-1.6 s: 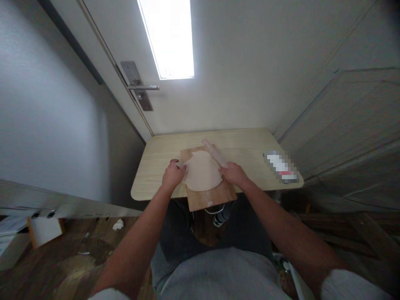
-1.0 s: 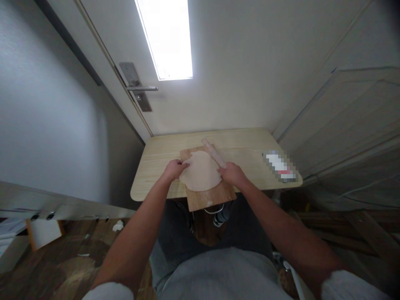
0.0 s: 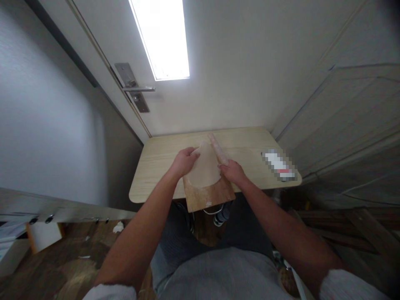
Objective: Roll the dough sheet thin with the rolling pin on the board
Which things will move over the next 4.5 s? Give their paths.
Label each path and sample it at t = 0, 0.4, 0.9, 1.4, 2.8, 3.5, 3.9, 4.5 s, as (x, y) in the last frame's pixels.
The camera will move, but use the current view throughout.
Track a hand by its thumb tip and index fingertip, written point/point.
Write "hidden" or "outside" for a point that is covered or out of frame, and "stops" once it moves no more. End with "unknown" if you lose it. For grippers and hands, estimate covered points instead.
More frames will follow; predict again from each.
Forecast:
wooden rolling pin: (219, 152) (228, 144) (197, 138) (176, 158) (207, 159) (208, 165) (208, 165) (210, 160)
pale dough sheet: (204, 166) (208, 162) (208, 173) (203, 181) (200, 170) stops
left hand: (199, 154)/(200, 158) (204, 151)/(203, 157) (201, 178)/(201, 178) (206, 202)/(205, 195) (201, 184)/(195, 175) (205, 168)/(203, 162) (205, 168)/(203, 164) (206, 157)/(203, 148)
right hand: (219, 166)/(222, 167) (220, 157)/(217, 157) (206, 155)/(206, 152) (192, 164)/(185, 161) (216, 167)/(217, 162) (210, 169)/(212, 155) (215, 156)/(216, 149) (214, 151)/(215, 145)

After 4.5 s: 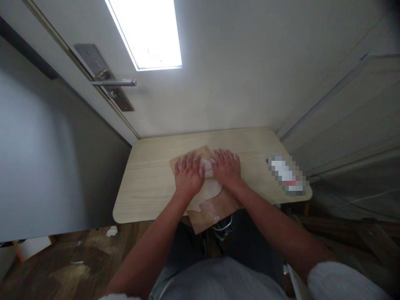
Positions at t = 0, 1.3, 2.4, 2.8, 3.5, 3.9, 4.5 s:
wooden rolling pin: (208, 171) (207, 163) (206, 161) (206, 160) (204, 158) stops
left hand: (203, 168)/(200, 156) (199, 157)/(194, 153) (197, 150)/(193, 150) (197, 148)/(192, 149) (197, 145)/(192, 149) stops
right hand: (213, 160)/(214, 151) (212, 152)/(213, 149) (212, 147)/(215, 152) stops

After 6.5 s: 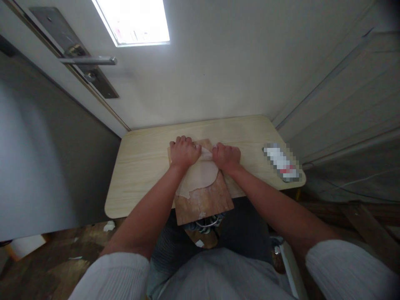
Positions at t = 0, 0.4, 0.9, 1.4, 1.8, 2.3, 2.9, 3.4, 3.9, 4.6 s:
wooden rolling pin: (206, 157) (206, 154) (206, 153) (205, 151) (204, 150) (204, 147) (204, 147) (204, 152) (193, 158) (190, 154)
left hand: (197, 145)/(191, 144) (197, 142)/(191, 142) (196, 139)/(191, 141) (196, 137)/(193, 138) (196, 134)/(193, 133) (196, 128)/(194, 128) (199, 131)/(197, 133) (199, 148)/(193, 145) (185, 154)/(179, 161) (183, 144)/(178, 141)
right hand: (216, 147)/(218, 151) (215, 145)/(218, 150) (215, 143)/(218, 149) (214, 141)/(217, 139) (212, 138)/(216, 135) (211, 132)/(216, 130) (212, 134)/(217, 132) (212, 141)/(216, 140) (202, 144)/(205, 143) (194, 139)/(198, 136)

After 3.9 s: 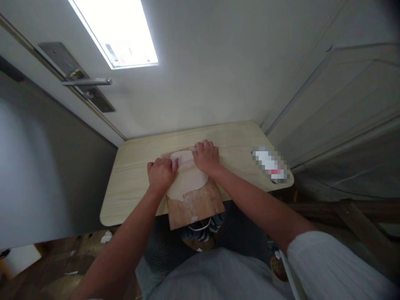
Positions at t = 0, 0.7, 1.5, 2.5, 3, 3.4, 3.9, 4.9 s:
wooden rolling pin: (185, 164) (183, 160) (183, 157) (182, 151) (184, 153) (189, 165) (195, 175) (191, 171)
left hand: (177, 161)/(172, 168) (175, 152)/(172, 149) (177, 147)/(175, 147) (175, 140)/(173, 141) (178, 149)/(176, 143) (184, 164)/(182, 156) (185, 184)/(185, 174) (183, 161)/(181, 153)
right hand: (193, 150)/(197, 149) (185, 147)/(190, 143) (183, 141)/(189, 141) (184, 137)/(187, 136) (187, 147)/(190, 140) (194, 162)/(198, 149) (205, 171)/(203, 168) (191, 154)/(193, 144)

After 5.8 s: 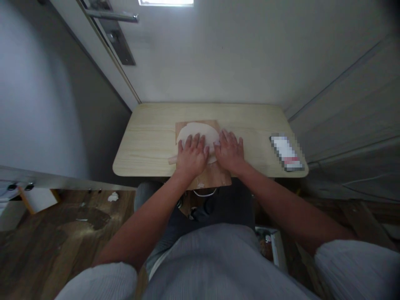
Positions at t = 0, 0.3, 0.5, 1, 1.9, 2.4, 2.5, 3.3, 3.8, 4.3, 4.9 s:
wooden rolling pin: (201, 158) (203, 162) (203, 165) (202, 161) (203, 153) (204, 147) (204, 147) (201, 153) (202, 156) (202, 159) (202, 162)
left hand: (208, 150)/(206, 138) (212, 161)/(210, 148) (213, 166)/(211, 152) (211, 161)/(212, 154) (207, 140)/(207, 131) (208, 126)/(206, 125) (208, 125)/(205, 125) (209, 140)/(207, 129) (208, 147)/(208, 136) (208, 152)/(208, 140) (208, 157)/(208, 145)
right hand: (216, 144)/(220, 133) (221, 154)/(223, 142) (223, 160)/(225, 147) (218, 146)/(218, 138) (219, 141)/(220, 133) (220, 129)/(222, 125) (219, 128)/(222, 125) (217, 143)/(223, 132) (217, 149)/(223, 137) (216, 154)/(222, 142) (216, 159)/(222, 146)

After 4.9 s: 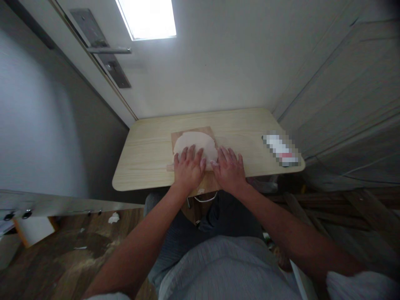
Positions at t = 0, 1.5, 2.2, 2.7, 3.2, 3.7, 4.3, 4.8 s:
wooden rolling pin: (199, 167) (200, 156) (202, 150) (208, 151) (208, 159) (211, 155) (201, 156) (205, 153)
left hand: (205, 161)/(204, 150) (206, 143)/(204, 134) (205, 134)/(203, 127) (203, 143)/(200, 138) (195, 162)/(194, 154) (199, 160)/(197, 153) (189, 162)/(187, 154) (204, 155)/(203, 143)
right hand: (213, 162)/(217, 149) (215, 141)/(216, 139) (214, 136)/(216, 136) (218, 145)/(219, 146) (252, 134)/(230, 130) (257, 130)/(231, 137) (219, 163)/(219, 151) (214, 163)/(216, 149)

